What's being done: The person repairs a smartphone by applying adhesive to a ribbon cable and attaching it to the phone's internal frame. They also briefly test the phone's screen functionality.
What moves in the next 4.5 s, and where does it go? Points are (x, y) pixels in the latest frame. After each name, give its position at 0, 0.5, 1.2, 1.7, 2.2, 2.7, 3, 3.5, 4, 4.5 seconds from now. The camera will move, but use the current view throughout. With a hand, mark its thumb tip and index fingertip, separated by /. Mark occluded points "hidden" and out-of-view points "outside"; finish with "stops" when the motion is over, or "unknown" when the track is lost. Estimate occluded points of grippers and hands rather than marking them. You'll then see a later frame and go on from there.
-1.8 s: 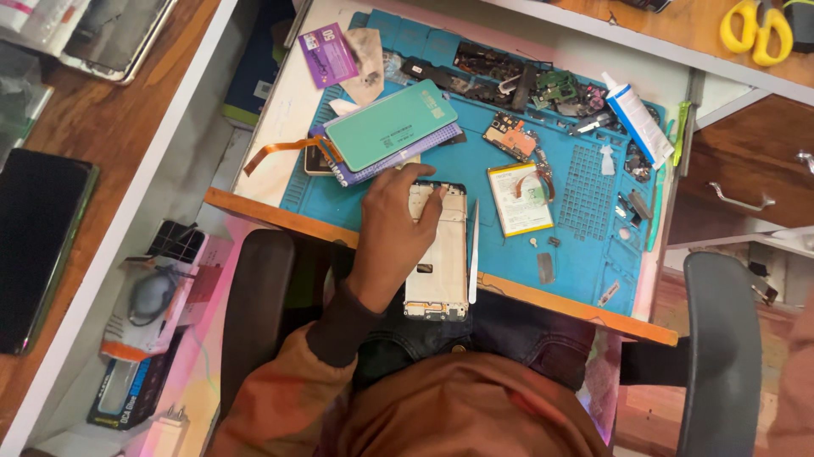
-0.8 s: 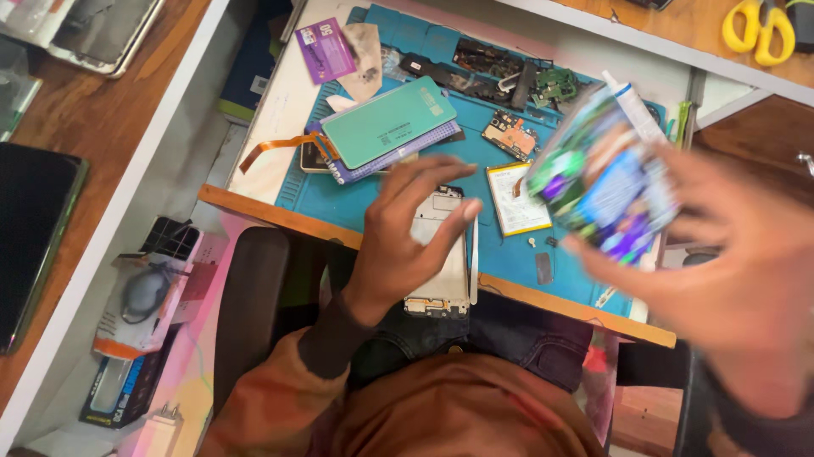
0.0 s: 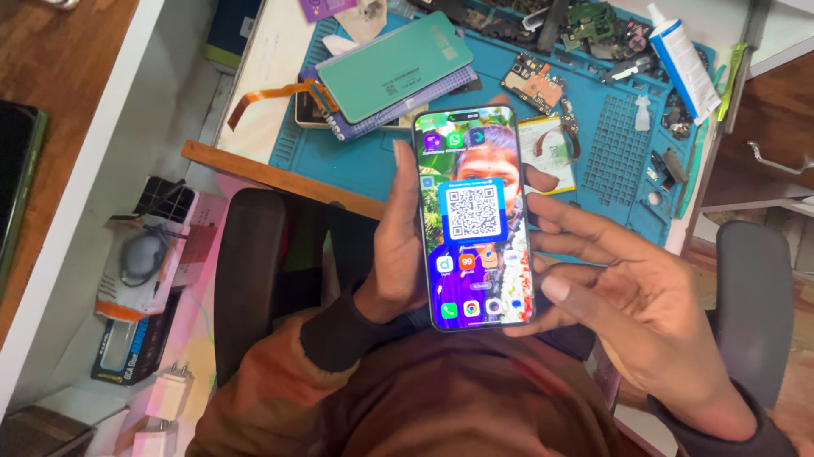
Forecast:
black touchscreen smartphone: (474, 218) (461, 217) (480, 222) (486, 229) (481, 231) (484, 233) (486, 233) (489, 237) (491, 239) (484, 244)
left hand: (391, 143)/(509, 148) (383, 149)/(501, 169) (405, 154)/(520, 169) (408, 153)/(512, 125) (408, 160)/(505, 136) (407, 161)/(504, 136) (411, 162)/(506, 134) (413, 167)/(503, 125) (423, 201)/(518, 131) (408, 199)/(493, 126)
right hand: (567, 288)/(552, 212) (530, 291)/(530, 212) (550, 295)/(545, 212) (558, 289)/(546, 215) (553, 287)/(544, 217) (559, 286)/(547, 219) (558, 287)/(547, 217) (566, 290)/(553, 220) (552, 299)/(550, 231) (555, 297)/(544, 226)

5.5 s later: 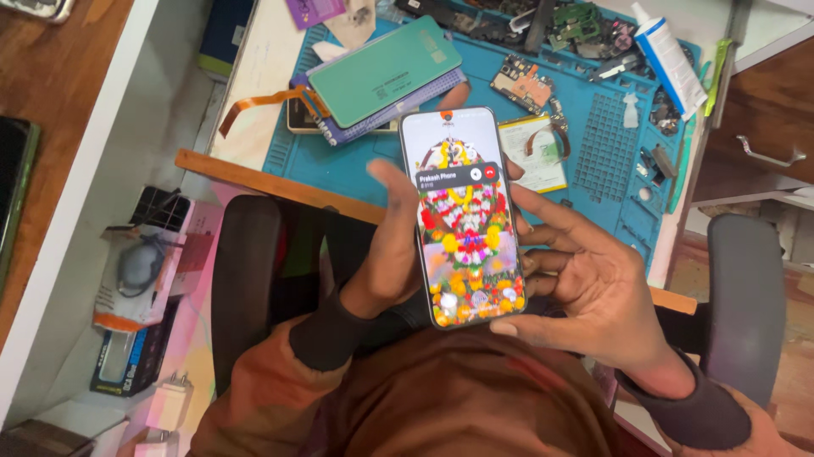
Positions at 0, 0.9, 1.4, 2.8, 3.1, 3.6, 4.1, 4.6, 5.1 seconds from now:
black touchscreen smartphone: (463, 217) (486, 211) (467, 206) (462, 214) (464, 214) (466, 216) stops
left hand: (370, 171)/(458, 98) (447, 137)/(509, 103) (406, 136)/(485, 91) (376, 149)/(484, 109) (373, 149)/(488, 108) (378, 161)/(491, 111) (377, 153)/(493, 111) (377, 158)/(491, 113) (379, 166)/(494, 114)
right hand: (503, 328)/(515, 192) (516, 326)/(539, 198) (521, 310)/(524, 195) (504, 324)/(518, 207) (495, 333)/(519, 208) (496, 329)/(522, 211) (498, 332)/(521, 214) stops

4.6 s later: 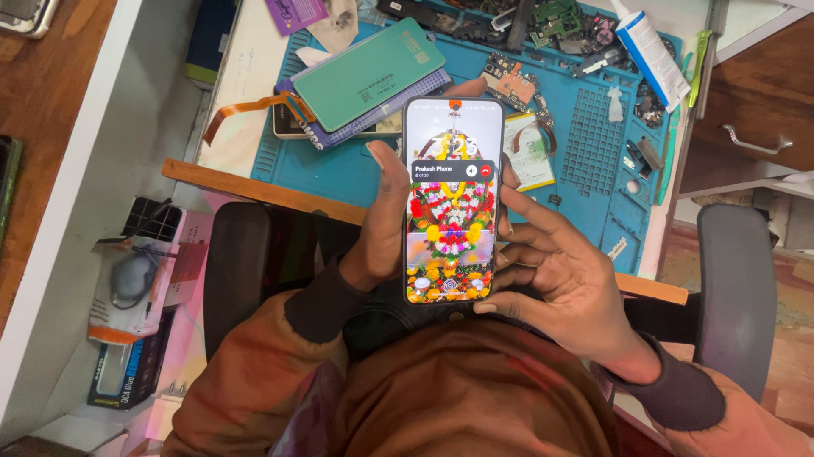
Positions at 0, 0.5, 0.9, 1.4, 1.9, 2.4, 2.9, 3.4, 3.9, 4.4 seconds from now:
left hand: (360, 139)/(473, 96) (361, 145)/(476, 96) (359, 139)/(470, 93) (358, 136)/(472, 91) (361, 138)/(472, 90) (358, 137)/(471, 92) (366, 134)/(473, 86) (384, 131)/(478, 93) (376, 143)/(476, 97) (379, 149)/(470, 101)

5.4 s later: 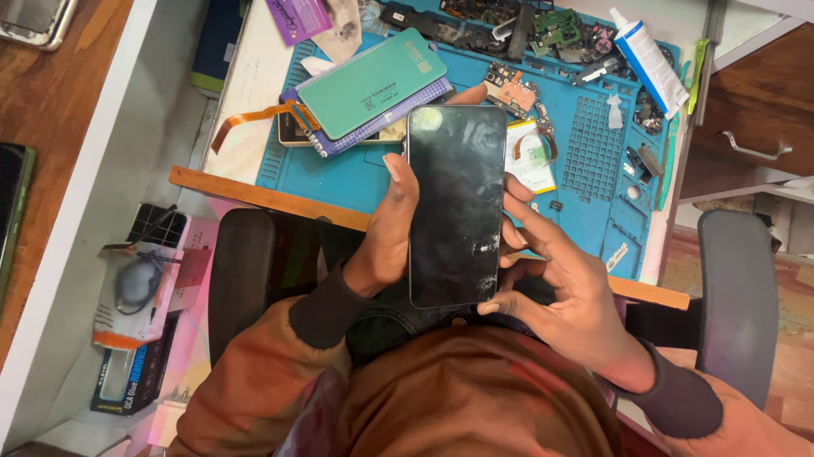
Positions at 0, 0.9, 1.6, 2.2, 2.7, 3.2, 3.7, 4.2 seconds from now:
black touchscreen smartphone: (455, 206) (455, 204) (453, 204) (453, 206) (461, 209) (498, 232) (522, 231) hidden
left hand: (379, 156)/(469, 96) (378, 146)/(470, 102) (372, 146)/(469, 102) (368, 153)/(468, 103) (382, 169)/(456, 97) (478, 278)/(502, 154) (475, 242)/(509, 136) (405, 145)/(434, 116)
right hand: (485, 302)/(505, 199) (484, 299)/(505, 199) (485, 293)/(505, 196) (486, 294)/(504, 198) (483, 328)/(509, 195) (475, 316)/(538, 197) (490, 296)/(560, 192) outside

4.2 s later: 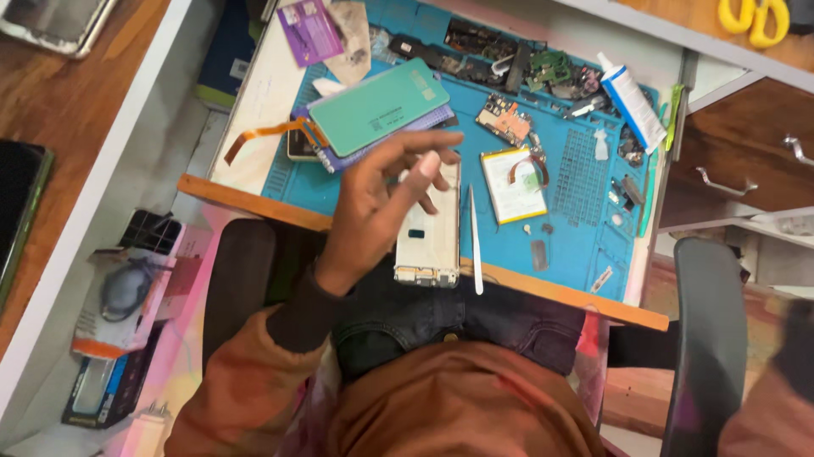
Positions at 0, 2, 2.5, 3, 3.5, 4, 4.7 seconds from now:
silver phone internal frame: (429, 225) (431, 213) (487, 257) (486, 271) (419, 230) (391, 203) (412, 222)
tiny thin ribbon cable: hidden hidden (450, 183) (450, 183) (450, 183) (450, 183) (534, 154)
left hand: (433, 164)/(457, 142) (421, 185)/(404, 116) (468, 237)/(469, 158) (481, 249)/(491, 165) (427, 200)/(452, 129) (383, 154)/(386, 115) (414, 182)/(395, 130)

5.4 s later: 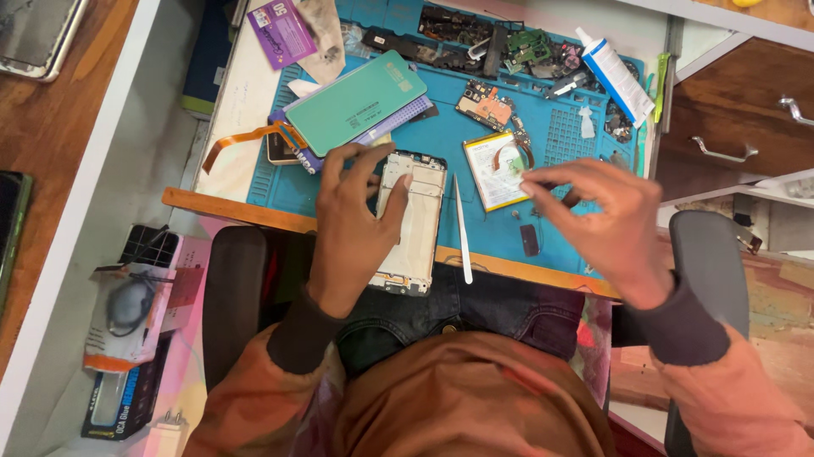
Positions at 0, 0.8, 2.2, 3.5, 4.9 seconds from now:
silver phone internal frame: (411, 225) (391, 222) stops
white and blue adhesive tube: (618, 81) (618, 81) (632, 28) (612, 129) (507, 222)
small white tube cap: (584, 36) (584, 36) (633, 4) (547, 131) (538, 130)
tiny thin ribbon cable: (519, 180) (463, 220) (416, 181) (413, 180) (417, 192)
left hand: (405, 180)/(392, 150) (447, 226)/(451, 209) (401, 186)/(402, 170) (397, 181)/(393, 158) (404, 194)/(403, 175)
right hand: (529, 185)/(531, 171) (478, 232)/(481, 220) (648, 18)/(628, 34) (555, 133)/(573, 71) (533, 247)/(509, 182)

